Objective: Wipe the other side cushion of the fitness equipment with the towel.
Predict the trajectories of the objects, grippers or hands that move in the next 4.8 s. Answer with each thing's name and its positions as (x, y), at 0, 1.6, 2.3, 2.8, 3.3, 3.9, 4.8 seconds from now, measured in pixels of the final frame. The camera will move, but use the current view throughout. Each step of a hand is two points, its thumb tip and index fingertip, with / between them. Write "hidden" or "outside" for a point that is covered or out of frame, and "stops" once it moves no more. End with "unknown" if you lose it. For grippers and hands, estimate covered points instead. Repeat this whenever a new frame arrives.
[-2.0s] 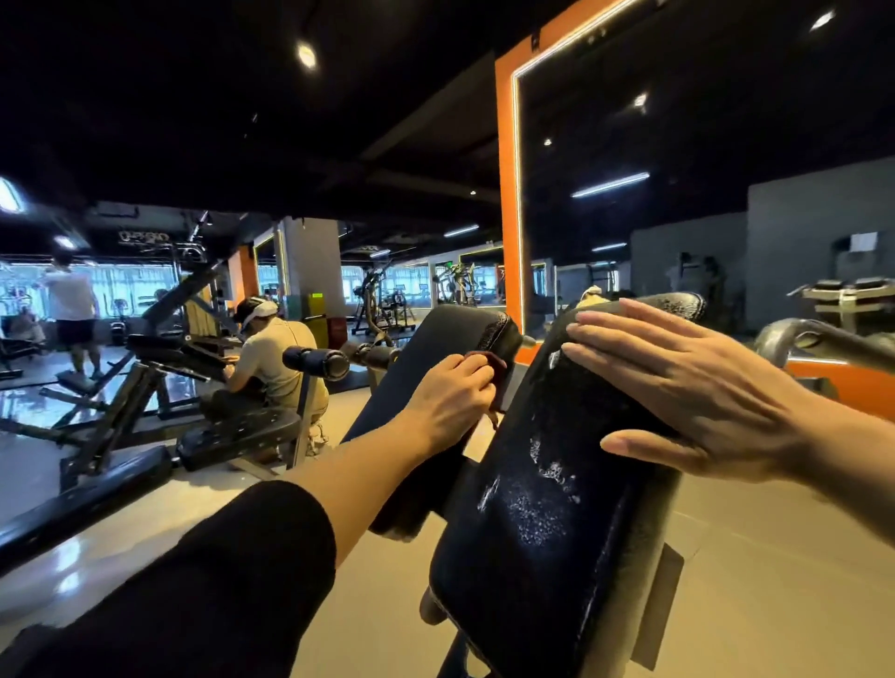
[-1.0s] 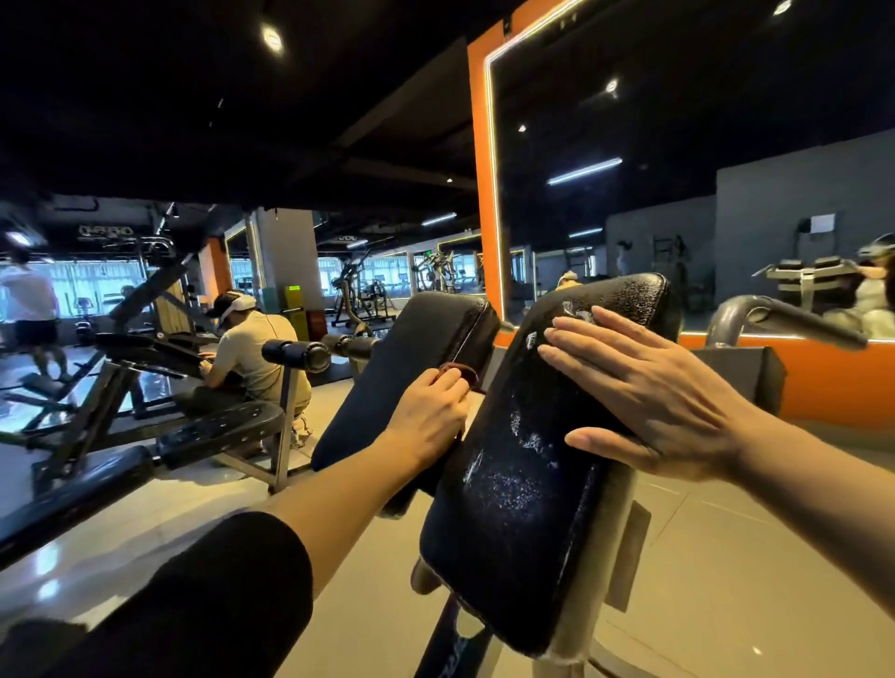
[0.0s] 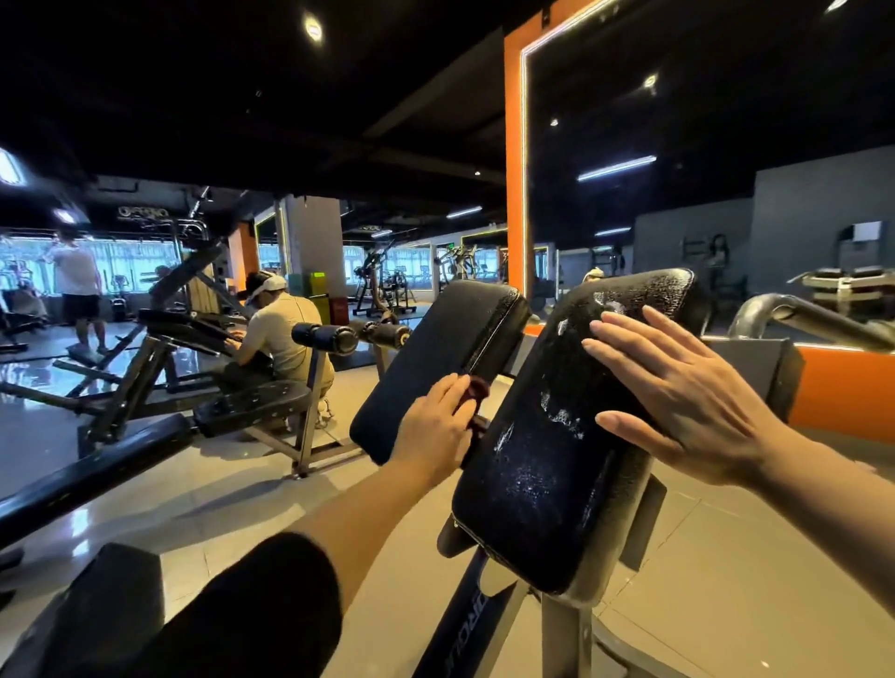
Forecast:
dark reddish-brown towel: (474, 393) hidden hidden (517, 341) (478, 414) (445, 462) (504, 306)
right hand: (587, 405)/(588, 341) (581, 384)/(563, 319) (577, 392)/(563, 321) (590, 401)/(573, 334) stops

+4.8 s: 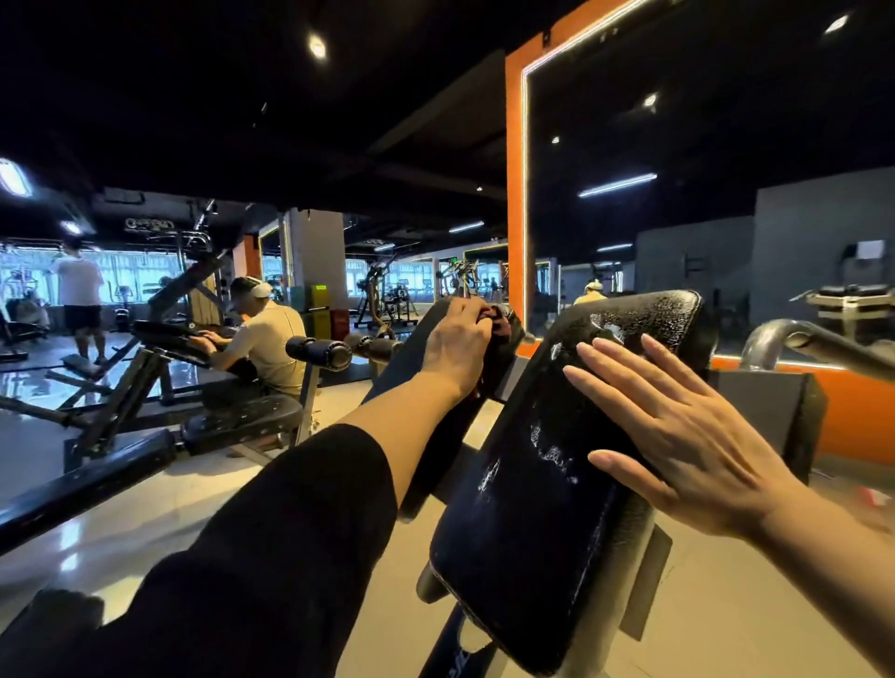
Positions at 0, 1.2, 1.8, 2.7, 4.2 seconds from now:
dark reddish-brown towel: (494, 326) (492, 341) (496, 349) (480, 374) (502, 356)
left hand: (476, 333)/(480, 320) (474, 372)/(484, 338) (485, 361)/(483, 354) (469, 398)/(474, 382) (524, 387)/(498, 326)
right hand: (582, 438)/(571, 361) (583, 438)/(575, 371) (584, 434)/(579, 373) (582, 437)/(579, 375) (597, 450)/(586, 389)

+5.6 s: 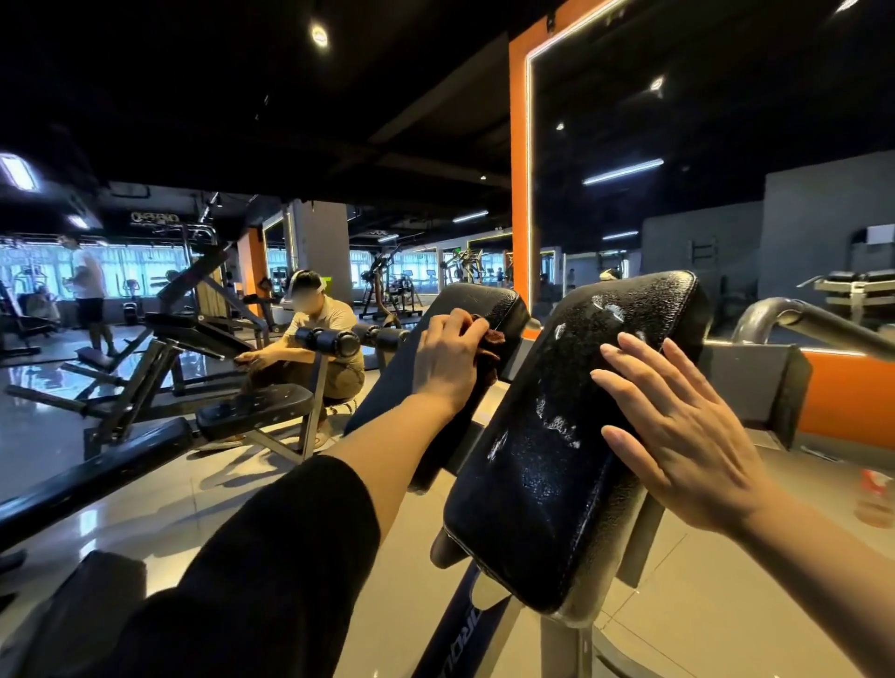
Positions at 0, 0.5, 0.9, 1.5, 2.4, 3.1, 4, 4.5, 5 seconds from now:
dark reddish-brown towel: (488, 347) (421, 485) (456, 421) (462, 360) (461, 444) (481, 405) (429, 443) (451, 393) (478, 374)
left hand: (471, 351)/(479, 324) (416, 521)/(421, 480) (452, 437)/(439, 376) (452, 373)/(445, 325) (456, 461)/(463, 438) (472, 421)/(479, 402) (425, 462)/(420, 436) (439, 408)/(443, 385) (479, 370)/(483, 351)

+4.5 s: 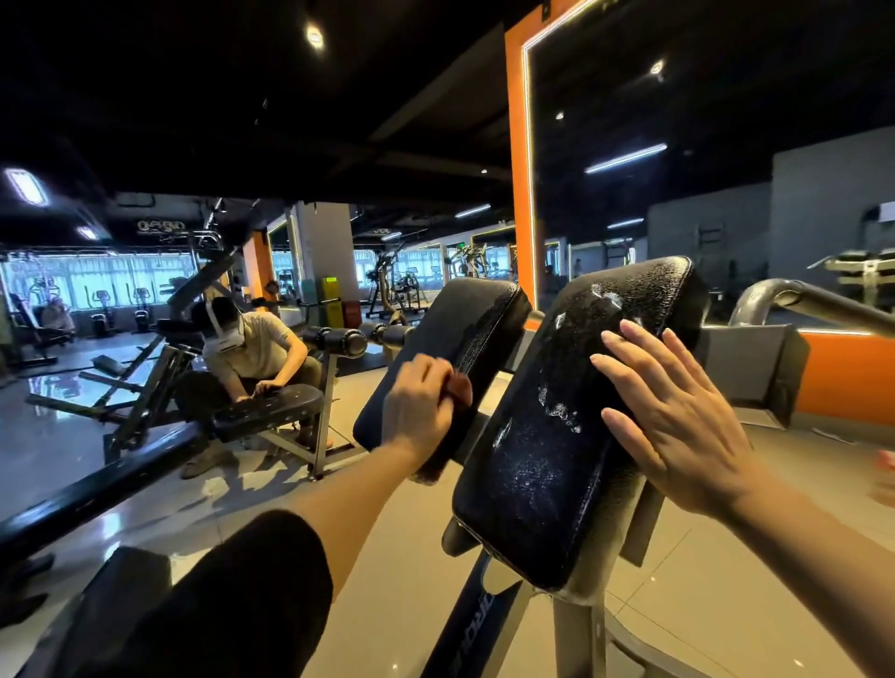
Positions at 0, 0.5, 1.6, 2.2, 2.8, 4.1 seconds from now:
dark reddish-brown towel: (456, 386) (481, 367) (471, 381) (609, 290) (601, 272) (622, 302)
left hand: (445, 400)/(448, 378) (482, 362)/(486, 344) (485, 301)/(490, 290) (609, 316)/(606, 275) (601, 286)/(604, 256) (619, 331)/(624, 291)
right hand: (601, 401)/(595, 354) (601, 397)/(593, 352) (595, 405)/(593, 355) (655, 310)/(669, 263) (650, 284)/(679, 231) (661, 289)/(691, 253)

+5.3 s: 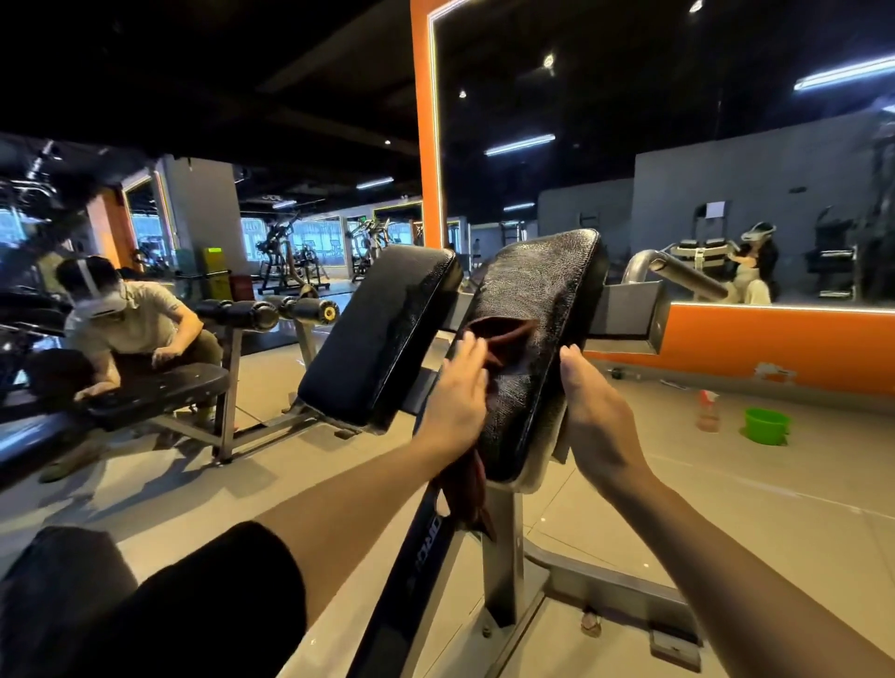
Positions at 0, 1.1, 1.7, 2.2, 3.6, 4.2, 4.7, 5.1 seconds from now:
dark reddish-brown towel: (478, 412) (490, 330) (484, 327) (480, 354) (522, 353) (726, 392) (736, 409) (741, 364)
left hand: (482, 367)/(477, 334) (516, 252)/(518, 248) (506, 263)/(508, 247) (495, 304)/(495, 290) (504, 261)/(534, 263) (682, 292)/(710, 292) (714, 326)/(711, 340) (681, 282)/(718, 294)
right hand: (570, 353)/(540, 369) (609, 243)/(614, 215) (610, 245)/(616, 209) (605, 267)/(591, 259) (585, 325)/(580, 320) (738, 324)/(748, 318) (760, 310)/(743, 332) (698, 309)/(750, 275)

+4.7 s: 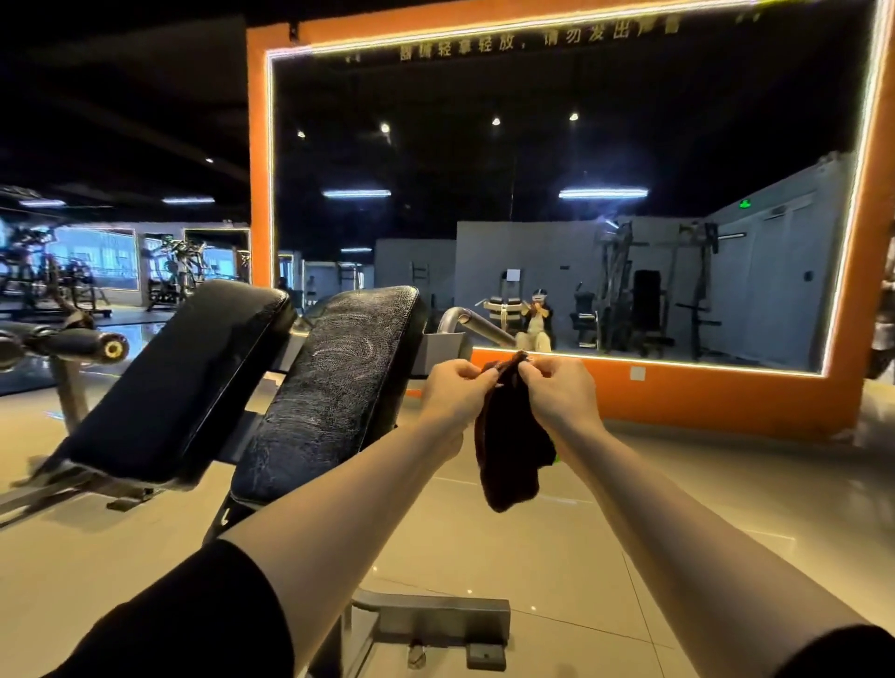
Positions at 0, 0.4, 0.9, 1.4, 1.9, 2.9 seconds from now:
dark reddish-brown towel: (509, 431) (510, 397) (324, 399) (375, 318) (372, 304) (364, 336)
left hand: (495, 370)/(493, 379) (472, 336)/(495, 346) (295, 372)/(302, 363) (266, 438)/(256, 416) (256, 460)/(245, 427) (279, 469)/(257, 424)
right hand: (521, 358)/(511, 374) (482, 357)/(514, 333) (365, 336)/(368, 317) (334, 338)/(335, 313) (334, 319)/(339, 298) (290, 362)/(298, 348)

